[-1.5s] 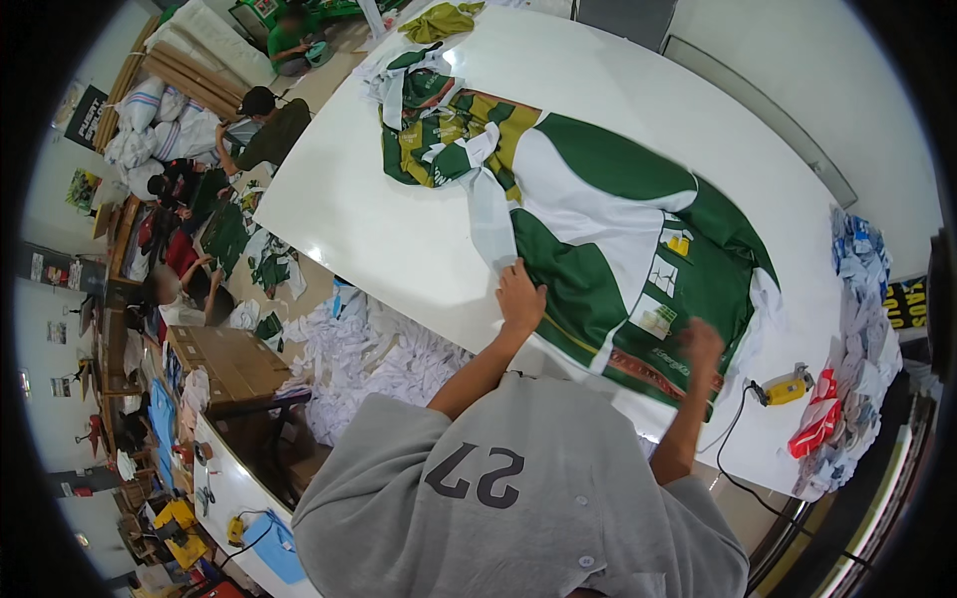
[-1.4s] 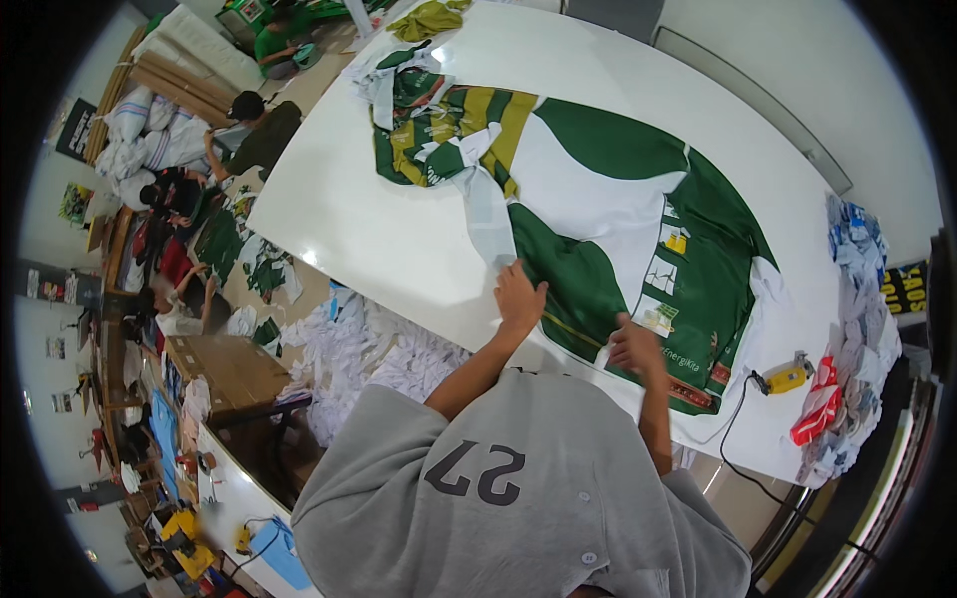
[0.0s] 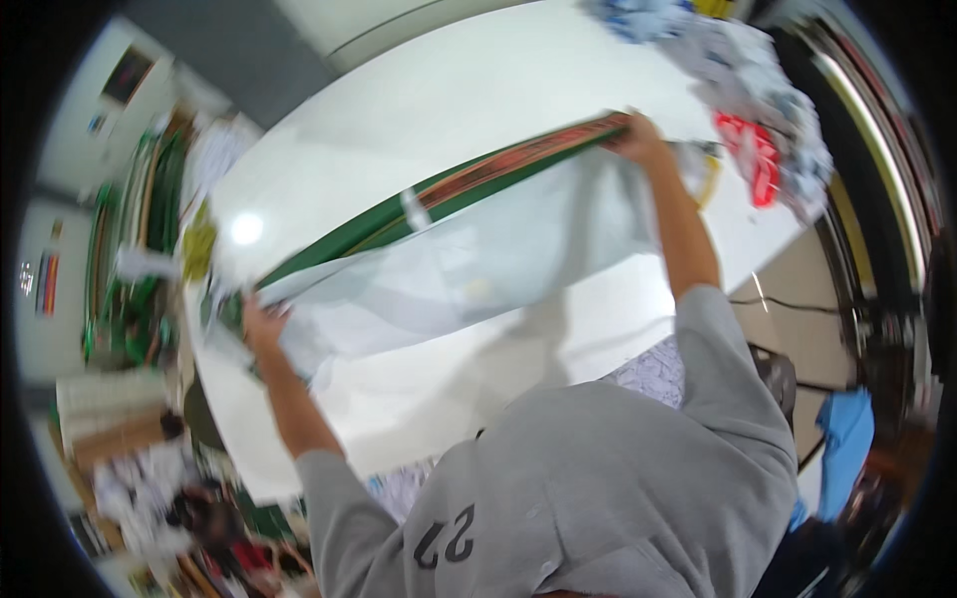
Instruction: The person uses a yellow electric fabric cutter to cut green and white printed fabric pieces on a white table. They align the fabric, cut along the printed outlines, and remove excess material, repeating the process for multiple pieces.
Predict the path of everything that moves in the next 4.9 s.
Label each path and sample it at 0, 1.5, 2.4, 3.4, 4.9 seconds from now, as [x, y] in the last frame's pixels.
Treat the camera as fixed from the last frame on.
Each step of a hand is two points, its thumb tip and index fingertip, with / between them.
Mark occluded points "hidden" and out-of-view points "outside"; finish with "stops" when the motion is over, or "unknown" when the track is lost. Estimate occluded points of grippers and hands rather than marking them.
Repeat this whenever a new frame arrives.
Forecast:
yellow electric fabric cutter: [710, 173] [710, 173] [750, 217] [715, 279] [673, 196]
green printed shirt panel: [538, 217] [510, 207] [519, 206] stops
green, white and olive fabric sheet: [344, 292] [339, 273] [345, 255] stops
left hand: [255, 296]/[254, 289] [320, 383]/[301, 405] [680, 295]/[687, 264] [641, 285]/[644, 264] [649, 290]/[653, 270]
right hand: [640, 101]/[613, 102] [664, 238]/[675, 233] [738, 232]/[733, 222] [713, 320]/[714, 278] [678, 230]/[674, 189]

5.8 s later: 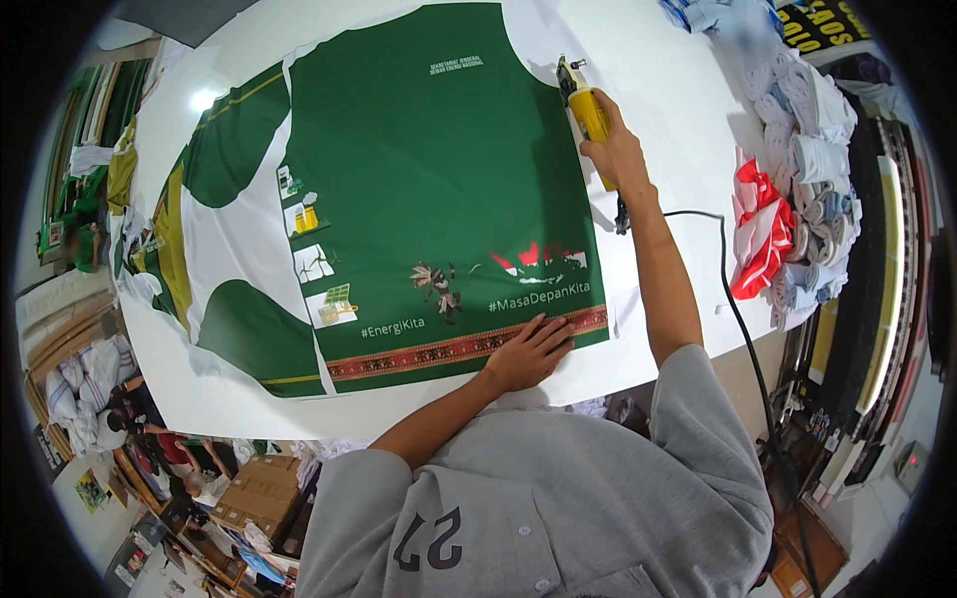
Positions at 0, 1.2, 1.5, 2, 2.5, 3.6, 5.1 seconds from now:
yellow electric fabric cutter: [585, 109] [597, 98] [575, 86] [552, 69] [529, 18] [643, 367] [358, 399]
left hand: [554, 363]/[569, 343] [555, 368]/[569, 349] [557, 367]/[569, 350] [559, 365]/[572, 347] [560, 367]/[573, 349] [318, 322]/[293, 303] [341, 376]/[311, 335]
right hand: [586, 147]/[598, 92] [628, 133]/[598, 81] [601, 124]/[580, 71] [564, 103]/[560, 51] [529, 43]/[539, 1] [617, 383]/[665, 362] [366, 424]/[363, 391]

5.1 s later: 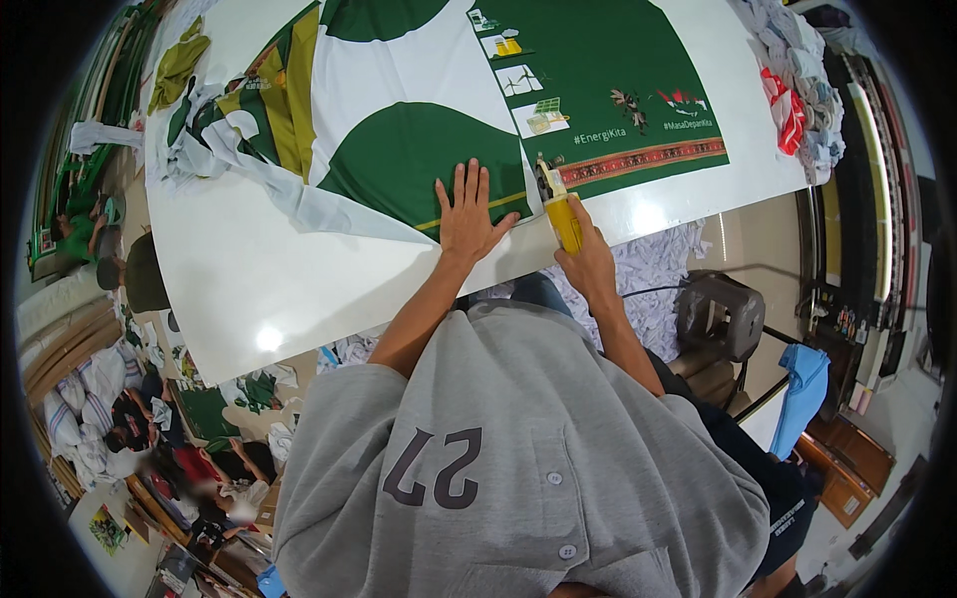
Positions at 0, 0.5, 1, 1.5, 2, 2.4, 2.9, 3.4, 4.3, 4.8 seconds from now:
yellow electric fabric cutter: [561, 214] [540, 147] [511, 69] [482, 6] [483, 46] [474, 33] [484, 28] [496, 12] outside outside
green, white and olive fabric sheet: [374, 90] [374, 90] [374, 90] [374, 90] [358, 90] [355, 83] [352, 84] [354, 82] stops
left hand: [514, 215]/[480, 168] [516, 218]/[482, 171] [521, 226]/[489, 177] [488, 189]/[467, 151] [366, 111]/[356, 86] stops
right hand: [563, 250]/[574, 195] [543, 184]/[552, 127] [513, 102]/[521, 51] [480, 33]/outside [469, 76]/[502, 30] [454, 56]/[498, 21] [460, 51]/[508, 16] [479, 34]/outside outside outside

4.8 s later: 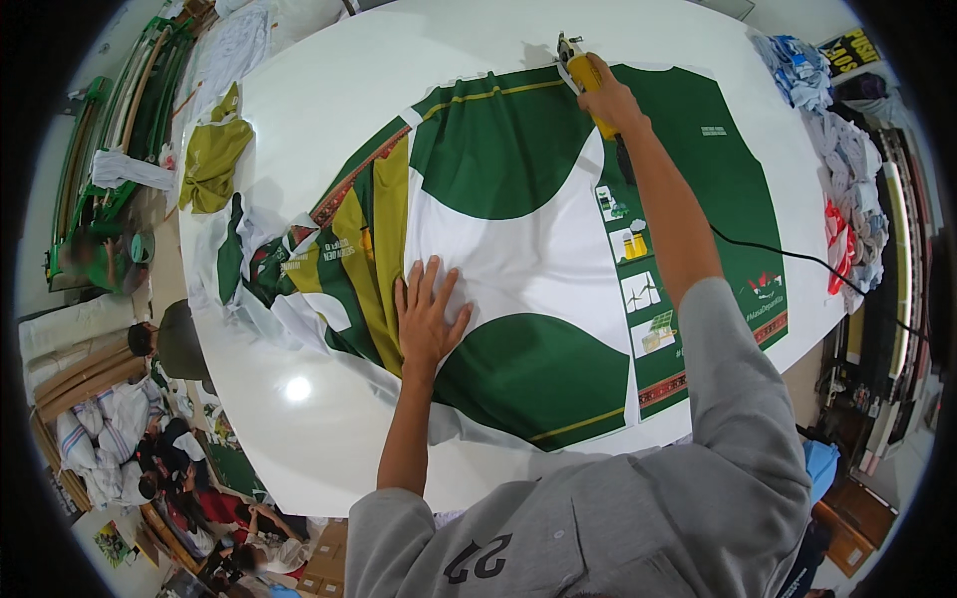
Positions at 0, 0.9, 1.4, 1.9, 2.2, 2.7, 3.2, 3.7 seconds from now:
yellow electric fabric cutter: [582, 72] [709, 419] [727, 400] [735, 379] [729, 375] [720, 373] [714, 372] [704, 380]
green, white and olive fabric sheet: [471, 266] [487, 277] [455, 301] [456, 255] stops
left hand: [466, 305]/[454, 271] [493, 320]/[469, 293] [499, 384]/[479, 367] [554, 432]/[514, 442] [548, 427]/[507, 464] [550, 433]/[524, 456] [548, 447]/[526, 457] [551, 450]/[527, 459]
right hand: [581, 102]/[591, 57] [717, 443]/[718, 404] [740, 416]/[733, 390] [748, 389]/[736, 367] [744, 385]/[730, 366] [737, 382]/[722, 363] [732, 379]/[715, 362] [723, 384]/[702, 372]

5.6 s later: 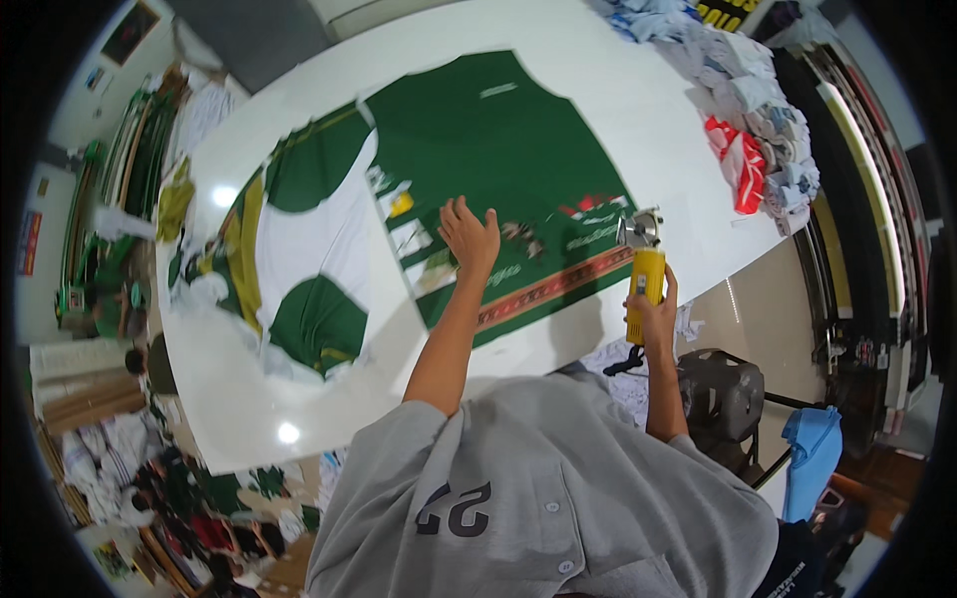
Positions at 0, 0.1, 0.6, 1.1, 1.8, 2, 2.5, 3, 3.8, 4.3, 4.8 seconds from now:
yellow electric fabric cutter: [646, 277] [676, 274] [717, 307] [678, 311] [675, 364] [697, 371] [739, 326] [695, 298] [648, 291] [648, 285] [642, 271]
green printed shirt panel: [496, 182] [502, 175] [592, 147] [543, 185] [493, 237] [496, 226] [530, 217] [472, 243] [483, 251] stops
left hand: [483, 217]/[455, 204] [506, 160]/[466, 151] [650, 144]/[636, 114] [454, 272]/[422, 206] [556, 280]/[553, 243] [615, 299]/[618, 267] [554, 113]/[540, 97] [370, 213]/[338, 221] [518, 318]/[478, 289] [590, 267]/[565, 233] [594, 269]/[568, 234]
right hand: [624, 301]/[653, 266] [661, 300]/[690, 274] [704, 319]/[730, 306] [659, 335]/[691, 309] [656, 365]/[685, 368] [682, 366]/[705, 371] [725, 329]/[749, 331] [686, 324]/[711, 291] [657, 319]/[658, 273] [656, 316]/[656, 268] [651, 301]/[651, 252]

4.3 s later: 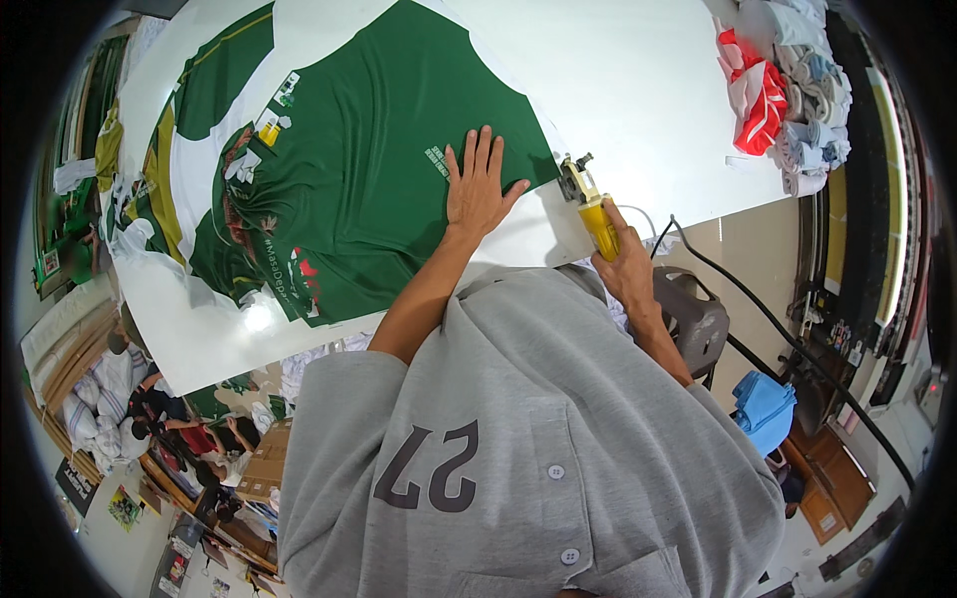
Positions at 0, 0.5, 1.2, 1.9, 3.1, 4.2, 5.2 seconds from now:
yellow electric fabric cutter: [594, 217] [588, 199] [562, 126] [515, 49] [452, 3] [591, 118] [616, 101]
green printed shirt panel: [381, 164] [381, 164] [381, 164] [381, 164] [381, 164] [248, 369] hidden
left hand: [524, 182]/[497, 138] [529, 185]/[500, 140] [531, 190]/[502, 145] [534, 193]/[505, 150] [535, 193]/[508, 151] [230, 389]/[227, 386] [328, 191]/[299, 179]
right hand: [598, 255]/[608, 199] [594, 238]/[604, 178] [572, 162]/[573, 103] [536, 81]/[518, 27] [478, 27]/outside [572, 124]/[607, 81] [613, 107]/[616, 93]

